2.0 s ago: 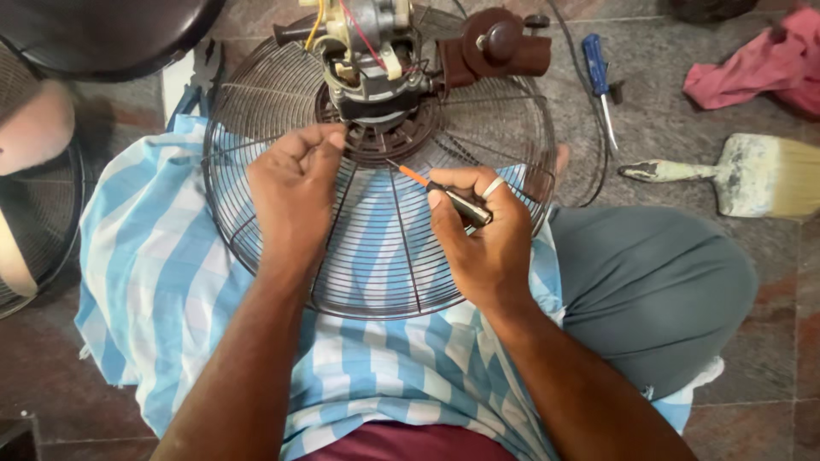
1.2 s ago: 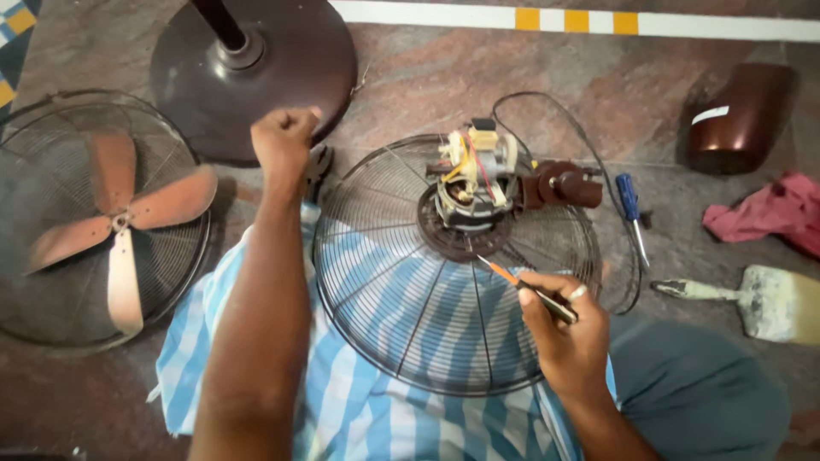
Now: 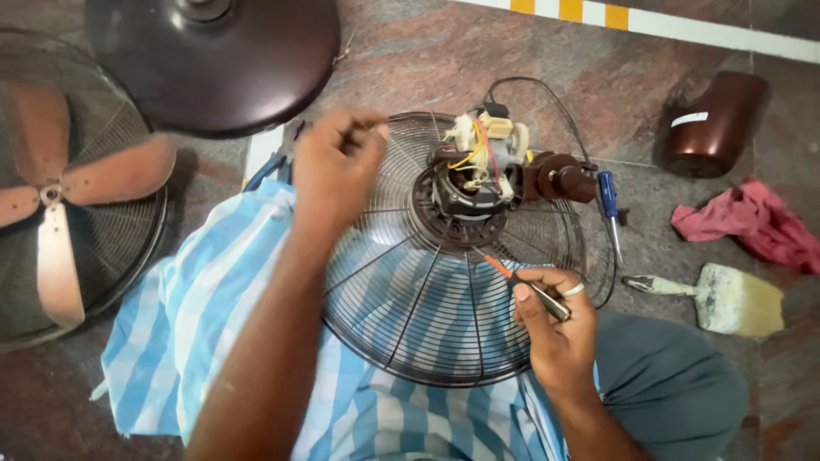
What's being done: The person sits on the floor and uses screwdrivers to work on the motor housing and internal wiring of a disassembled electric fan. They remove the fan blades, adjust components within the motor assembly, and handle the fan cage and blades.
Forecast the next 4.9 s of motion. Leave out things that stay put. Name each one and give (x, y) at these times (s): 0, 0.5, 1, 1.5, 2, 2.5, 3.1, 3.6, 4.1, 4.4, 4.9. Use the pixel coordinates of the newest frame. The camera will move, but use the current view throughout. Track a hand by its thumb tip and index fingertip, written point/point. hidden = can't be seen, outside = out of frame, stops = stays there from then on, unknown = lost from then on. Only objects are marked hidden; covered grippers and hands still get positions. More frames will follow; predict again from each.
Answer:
screwdriver with orange shaft and dark handle: (527, 287) (491, 282) (467, 276) (512, 255) (480, 259) (474, 248) (472, 246) (470, 245) (480, 238) stops
fan motor with attached wire cage: (457, 215) (452, 206) (454, 208) (456, 201) (459, 202) (461, 197) (460, 194) (457, 195) stops
left hand: (376, 134)/(377, 123) (398, 201)/(391, 168) (403, 213)/(405, 174) (480, 415)/(491, 341) (472, 412)/(486, 359) (478, 409)/(491, 364) (473, 411)/(485, 358) (472, 412)/(483, 370) (469, 415)/(480, 365) (468, 413)/(478, 368) (468, 408)/(477, 362)
right hand: (521, 292)/(523, 277) (483, 288)/(488, 265) (468, 288)/(461, 262) (514, 267)/(518, 250) (481, 266)/(478, 248) (473, 251)/(471, 238) (473, 252)/(468, 237) (470, 253)/(471, 239) (477, 249)/(485, 228) stops

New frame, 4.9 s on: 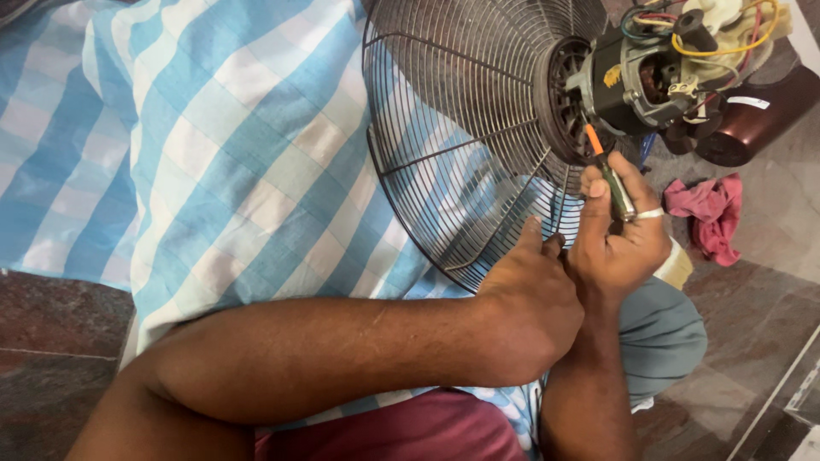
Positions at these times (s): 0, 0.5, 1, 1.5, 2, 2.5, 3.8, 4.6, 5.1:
screwdriver with orange shaft and dark handle: (606, 168) (603, 173) (616, 155) (604, 179) (599, 171) (595, 171) (591, 164) stops
left hand: (530, 345)/(538, 299) (531, 341)/(540, 300) (529, 341)/(538, 304) (533, 344)/(537, 307) (527, 338)/(536, 302) (523, 340)/(534, 301) (518, 341)/(526, 308) stops
right hand: (601, 182)/(618, 157) (598, 184)/(608, 169) (607, 164)/(620, 150) (601, 183)/(611, 168) (593, 179)/(606, 159) (588, 177)/(600, 160) (585, 183)/(590, 158) (584, 188)/(583, 159) (586, 189)/(583, 160)

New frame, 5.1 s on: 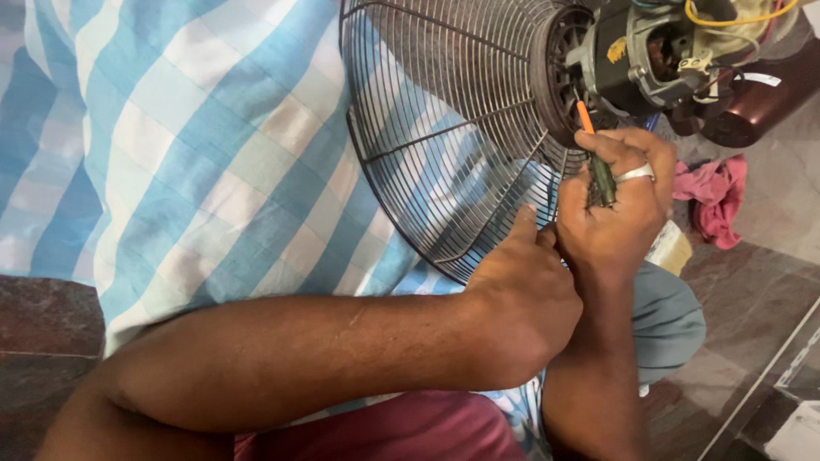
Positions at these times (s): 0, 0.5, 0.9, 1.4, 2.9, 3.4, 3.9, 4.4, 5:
right hand: (590, 181)/(588, 149) (592, 179)/(590, 153) (595, 179)/(596, 153) (600, 162)/(612, 143) (588, 175)/(591, 151) (588, 169)/(591, 146) (583, 164)/(590, 149) (587, 167)/(590, 145) (591, 160)/(605, 145)

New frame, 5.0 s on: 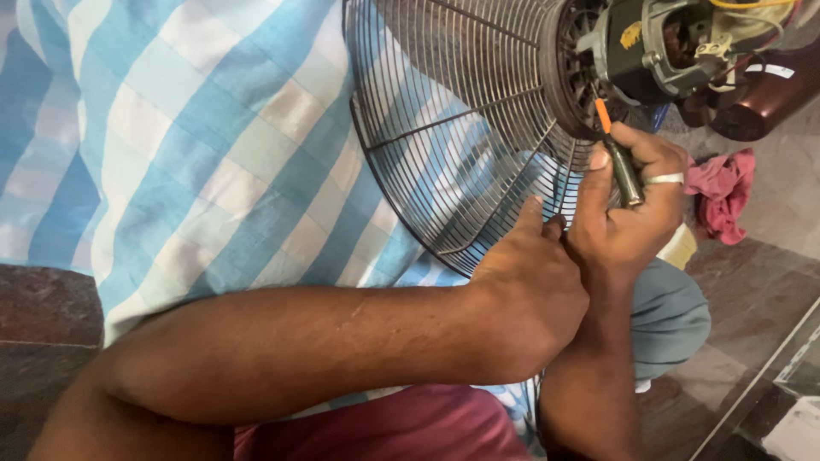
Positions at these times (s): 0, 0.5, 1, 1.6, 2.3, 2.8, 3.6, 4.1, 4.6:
screwdriver with orange shaft and dark handle: (614, 147) (615, 144) (615, 145) (613, 140) (626, 158) (605, 139) (593, 135) (598, 137) (588, 126)
left hand: (527, 340)/(534, 296) (526, 338)/(532, 297) (514, 344)/(524, 292) (522, 335)/(533, 292) (552, 301)/(540, 293) (516, 270)/(511, 262) (517, 271)/(507, 270) (522, 265)/(512, 265) (525, 261)/(509, 263)
right hand: (603, 156)/(617, 141) (604, 148)/(617, 136) (601, 151)/(618, 138) (601, 145)/(621, 135) (619, 166)/(641, 145) (594, 146)/(611, 126) (583, 145)/(603, 124) (586, 141)/(605, 123) (580, 135)/(598, 114)

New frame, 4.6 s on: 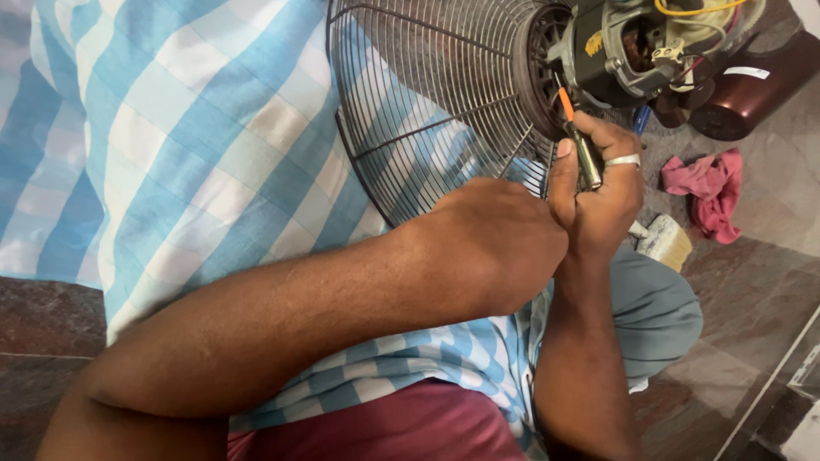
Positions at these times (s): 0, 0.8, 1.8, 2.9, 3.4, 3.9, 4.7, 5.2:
screwdriver with orange shaft and dark handle: (577, 134) (590, 153) (654, 197) (645, 212) (584, 195) (598, 190) (557, 163) (568, 173)
fan motor with attached wire cage: (546, 73) (552, 72) (581, 78) (581, 78) (581, 78) (561, 76) (529, 72) (529, 88)
left hand: (516, 265)/(502, 267) (511, 265)/(508, 251) (606, 167)/(622, 143) outside (520, 49)/outside (487, 153)/(496, 16) (479, 144)/(481, 10) (498, 154)/(510, 30)
right hand: (569, 143)/(585, 122) (580, 160)/(597, 146) (679, 223)/(674, 190) (654, 232)/(651, 216) (572, 203)/(587, 185) (588, 188)/(589, 172) (561, 181)/(560, 173) unknown

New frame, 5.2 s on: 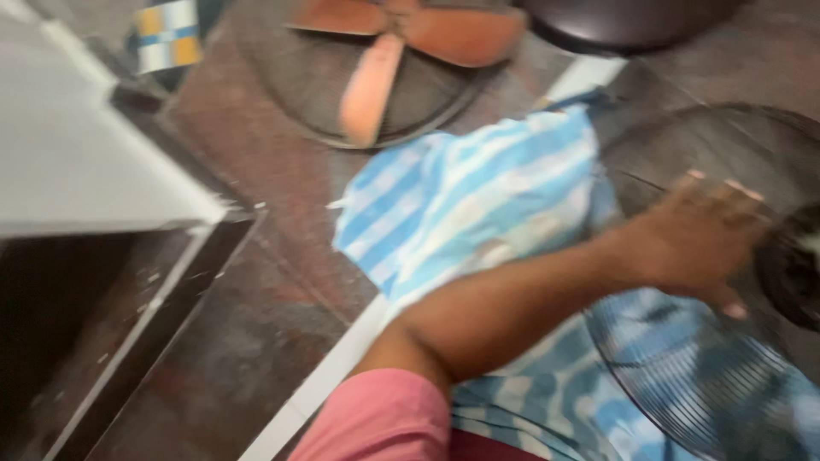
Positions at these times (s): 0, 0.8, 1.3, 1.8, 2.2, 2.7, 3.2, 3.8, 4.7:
fan motor with attached wire cage: (788, 265) (809, 269) outside outside outside outside outside outside outside
left hand: (742, 317)/(772, 215) (726, 313)/(771, 215) (751, 350)/(782, 273) (792, 449)/outside (771, 448)/outside (772, 449)/outside (772, 448)/outside (780, 438)/outside (779, 442)/outside

